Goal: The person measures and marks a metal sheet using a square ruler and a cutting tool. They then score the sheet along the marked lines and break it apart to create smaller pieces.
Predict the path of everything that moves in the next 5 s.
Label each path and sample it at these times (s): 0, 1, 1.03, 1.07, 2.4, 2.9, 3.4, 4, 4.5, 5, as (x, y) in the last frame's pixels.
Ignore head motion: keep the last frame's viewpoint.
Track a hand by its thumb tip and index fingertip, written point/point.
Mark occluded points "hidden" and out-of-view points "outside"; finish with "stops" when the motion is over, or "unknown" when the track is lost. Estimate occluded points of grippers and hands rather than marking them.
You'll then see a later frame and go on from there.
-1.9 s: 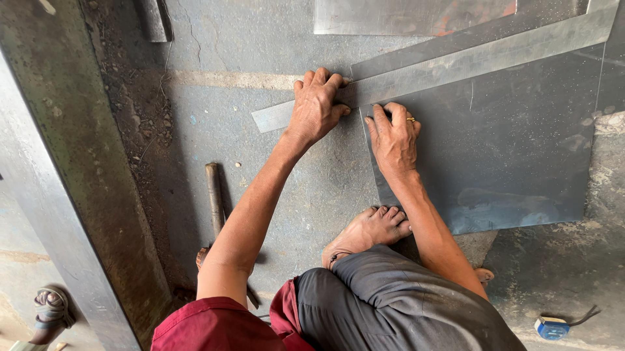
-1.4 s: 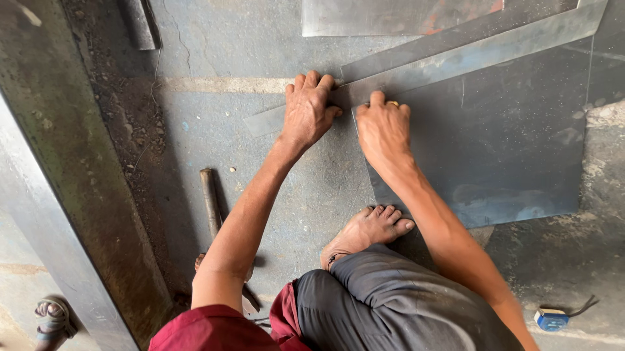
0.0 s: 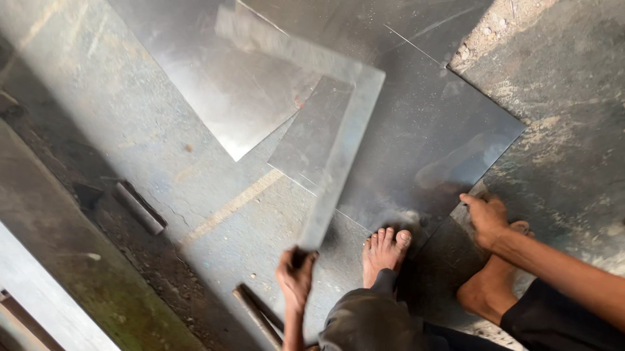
L-shaped steel square ruler: (342, 156) (371, 201) (373, 199) (375, 197) (373, 119) (373, 119) (399, 113) (392, 119) stops
dark square metal sheet: (395, 137) (409, 134) (408, 132) (407, 127) (371, 79) stops
small flat metal scribing blade: hidden hidden hidden hidden (400, 209) (396, 208) (373, 191) (349, 172) stops
left hand: (315, 253)/(303, 247) (336, 272)/(321, 259) (337, 271)/(321, 257) (337, 268)/(322, 254) (326, 186)/(310, 168) (325, 184)/(310, 166) (328, 182)/(315, 161) stops
right hand: (461, 196)/(470, 199) (448, 187)/(451, 184) (448, 183)/(450, 181) (445, 179)/(448, 177) (402, 206)/(394, 196) (395, 213)/(392, 204) (362, 199)/(361, 184) (345, 185)/(348, 171) stops

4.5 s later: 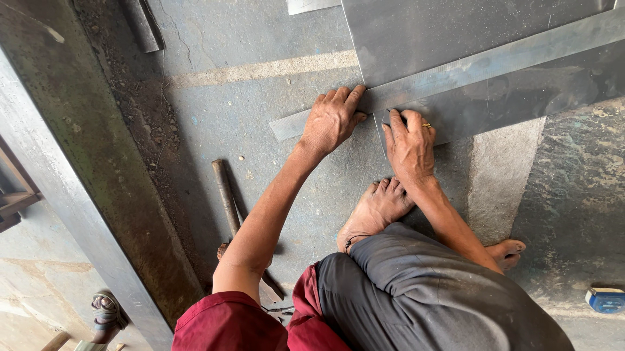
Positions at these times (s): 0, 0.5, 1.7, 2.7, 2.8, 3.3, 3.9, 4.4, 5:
L-shaped steel square ruler: (486, 64) (485, 64) (489, 31) outside outside outside outside outside outside
small flat metal scribing blade: (394, 113) (394, 113) hidden (402, 121) (403, 122) (406, 126) stops
left hand: (364, 116)/(360, 86) (363, 116)/(359, 86) (363, 109)/(351, 83) (373, 5)/outside (375, 8)/outside (374, 13)/outside (373, 8)/outside (373, 4)/outside (369, 5)/outside
right hand: (383, 128)/(393, 111) (383, 128)/(392, 112) (399, 172)/(390, 159) (381, 144)/(403, 119) (381, 143)/(403, 120) stops

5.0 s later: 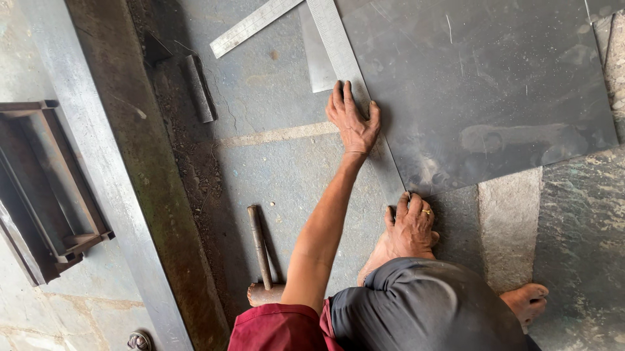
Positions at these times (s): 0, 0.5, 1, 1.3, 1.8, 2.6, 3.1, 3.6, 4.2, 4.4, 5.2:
L-shaped steel square ruler: (348, 70) (345, 72) (352, 79) (352, 78) (348, 84) (345, 81) (344, 82) (345, 89) (340, 87) (344, 85) (344, 84)
small flat metal scribing blade: (409, 195) (410, 196) (413, 197) (414, 197) (414, 196) (413, 193) (415, 91) (358, 51) hidden hidden hidden
left hand: (373, 105)/(346, 82) (372, 104)/(349, 85) (373, 103)/(360, 88) (374, 102)/(361, 87) (370, 105)/(358, 90) (367, 102)/(355, 89) (366, 103)/(353, 89) (364, 114)/(353, 98) (358, 107)/(352, 96) (359, 109)/(354, 95) (359, 103)/(353, 92)
right hand: (387, 210)/(406, 193) (388, 212)/(406, 194) (386, 215)/(405, 197) (385, 215)/(406, 197) (385, 216)/(406, 198) (398, 209)/(410, 192) (413, 101)/(418, 90) (357, 56)/(359, 46) (347, 54)/(345, 47) (355, 69)/(354, 64) (415, 240)/(412, 224)

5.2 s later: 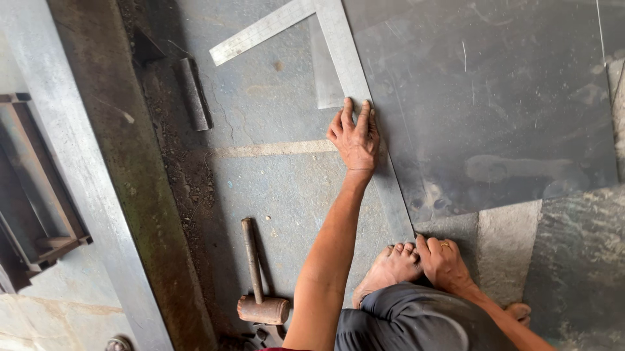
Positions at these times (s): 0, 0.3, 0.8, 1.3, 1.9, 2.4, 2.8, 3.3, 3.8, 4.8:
L-shaped steel square ruler: (358, 94) (353, 93) (351, 90) (340, 91) (317, 115) (297, 54) (331, 107) (375, 144) (389, 78) (412, 51)
dark square metal sheet: (480, 99) (480, 99) (480, 99) (480, 99) (480, 99) (462, 66) (459, 76) (443, 115) (450, 130) (450, 130)
small flat metal scribing blade: hidden hidden hidden hidden hidden hidden hidden hidden (619, 157) (618, 279)
left hand: (373, 114)/(368, 102) (367, 114)/(362, 101) (364, 113)/(359, 100) (364, 108)/(349, 100) (347, 124)/(332, 123) (368, 115)/(331, 101) (350, 144)/(312, 128) (355, 178)/(340, 155) (354, 104)/(350, 79) (357, 68)/(351, 59)
right hand: (422, 253)/(419, 237) (400, 116)/(403, 110) (384, 127)/(382, 110) (424, 246)/(423, 233) (575, 148)/(581, 150) (538, 92)/(571, 82) (528, 113)/(556, 115) (520, 168)/(546, 167) (597, 180)/(621, 165) (583, 281)/(589, 278)

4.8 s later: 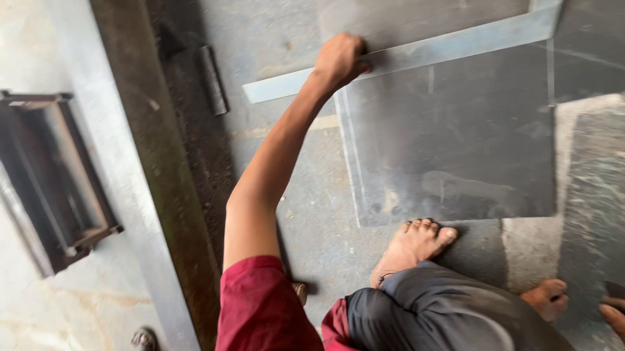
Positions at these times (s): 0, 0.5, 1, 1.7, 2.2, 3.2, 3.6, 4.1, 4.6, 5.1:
L-shaped steel square ruler: (420, 55) (431, 41) (402, 57) (387, 196) (380, 204) (347, 134) (353, 122) (345, 127) (336, 123) (345, 127)
dark square metal sheet: (449, 132) (449, 132) (449, 132) (479, 126) (500, 110) (361, 169) stops
small flat metal scribing blade: (614, 291) (607, 284) (600, 278) hidden hidden (537, 263) (532, 256) (475, 210) (477, 24) hidden
left hand: (367, 68)/(362, 59) (367, 60)/(365, 42) (357, 75)/(352, 64) (362, 225)/(354, 221) (363, 241)/(346, 236) (328, 222)/(310, 210) (320, 214)/(305, 204) (314, 216)/(300, 204) (305, 215)/(291, 200) (307, 221)/(293, 205)
right hand: (579, 291)/(585, 288) (542, 277)/(547, 275) (587, 295)/(594, 290) (574, 171)/(588, 172) (545, 173)/(581, 178) (532, 254)/(526, 241) (537, 270)/(529, 251) (475, 225)/(463, 207) (487, 50)/(482, 16) (518, 200)/(537, 202)

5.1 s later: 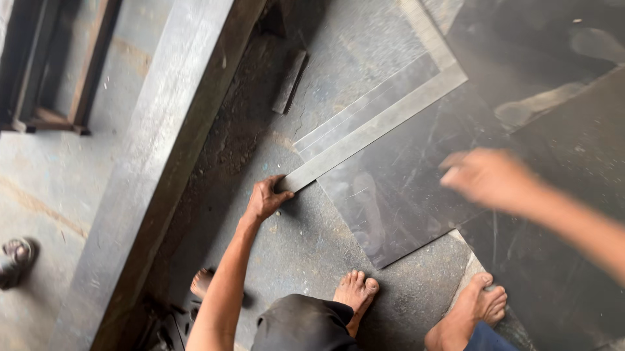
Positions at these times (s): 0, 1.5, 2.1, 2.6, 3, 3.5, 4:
L-shaped steel square ruler: (371, 132) (381, 148) (403, 141) (411, 139) (406, 137) (398, 147) (393, 148)
small flat metal scribing blade: hidden (511, 89) (520, 97) (427, 168) (434, 156) (426, 154) (423, 154)
left hand: (293, 196)/(285, 175) (296, 203)/(291, 182) (306, 194)/(301, 174) (313, 195)/(308, 173) (314, 196)/(309, 174) (314, 200)/(307, 178) (310, 202)/(303, 180)
right hand: (473, 246)/(480, 254) (513, 92)/(511, 86) (524, 101)/(520, 96) (425, 175)/(431, 163) (431, 163)/(438, 150) (421, 163)/(426, 150) (418, 163)/(424, 151)

